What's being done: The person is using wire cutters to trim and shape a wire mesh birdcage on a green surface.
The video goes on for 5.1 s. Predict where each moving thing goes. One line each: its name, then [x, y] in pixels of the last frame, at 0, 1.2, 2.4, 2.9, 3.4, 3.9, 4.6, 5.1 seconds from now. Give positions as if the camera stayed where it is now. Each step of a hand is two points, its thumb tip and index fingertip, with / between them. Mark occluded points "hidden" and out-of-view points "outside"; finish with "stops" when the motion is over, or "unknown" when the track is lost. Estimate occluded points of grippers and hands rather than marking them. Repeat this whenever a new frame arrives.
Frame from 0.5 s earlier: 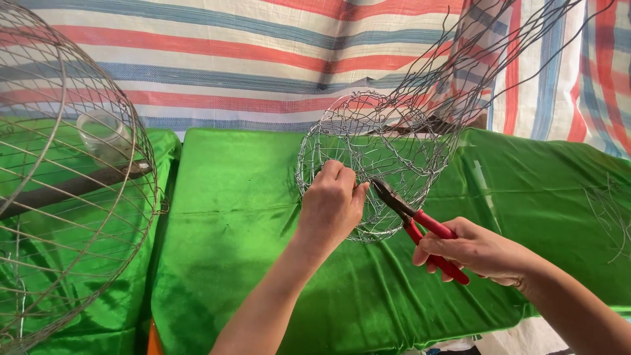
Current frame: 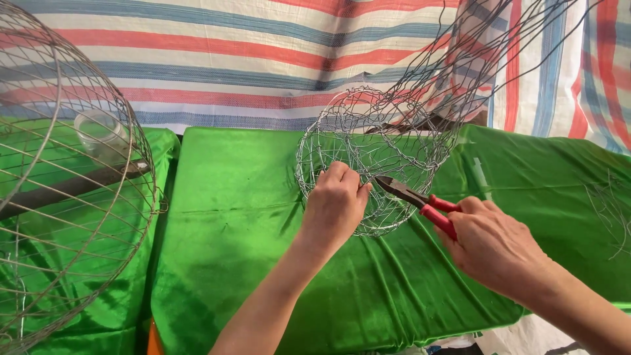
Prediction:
red-handled wire cutters: [424, 205] [428, 208] [423, 218] [423, 209] [439, 215] [447, 217] [449, 216] [457, 229]
small unfinished wire birdcage with long loose strands: [371, 158] [371, 158] [382, 160] [389, 162] [402, 167] [403, 175] [401, 179] [405, 180]
left hand: [369, 189]/[354, 187] [371, 191]/[356, 190] [372, 190]/[359, 193] [383, 174]/[374, 170] [414, 172]/[404, 173] [419, 186]/[402, 185] [423, 195]/[409, 195] [428, 205]/[414, 206]
right hand: [434, 232]/[460, 247] [435, 230]/[477, 246] [428, 242]/[453, 260] [432, 234]/[450, 249] [448, 240]/[464, 252] [460, 243]/[476, 256] [473, 240]/[488, 241] [486, 246]/[506, 258]

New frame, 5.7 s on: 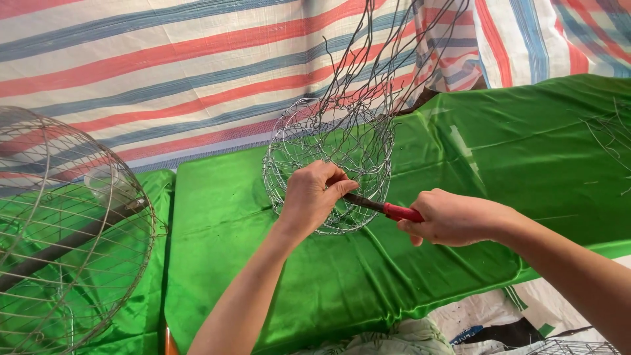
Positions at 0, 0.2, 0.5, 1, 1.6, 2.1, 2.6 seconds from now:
right hand: [404, 224]/[425, 246] [399, 229]/[415, 250] [392, 232]/[405, 254] [385, 236]/[396, 256] [381, 229]/[394, 257] [385, 234]/[393, 247] [381, 207]/[415, 205]

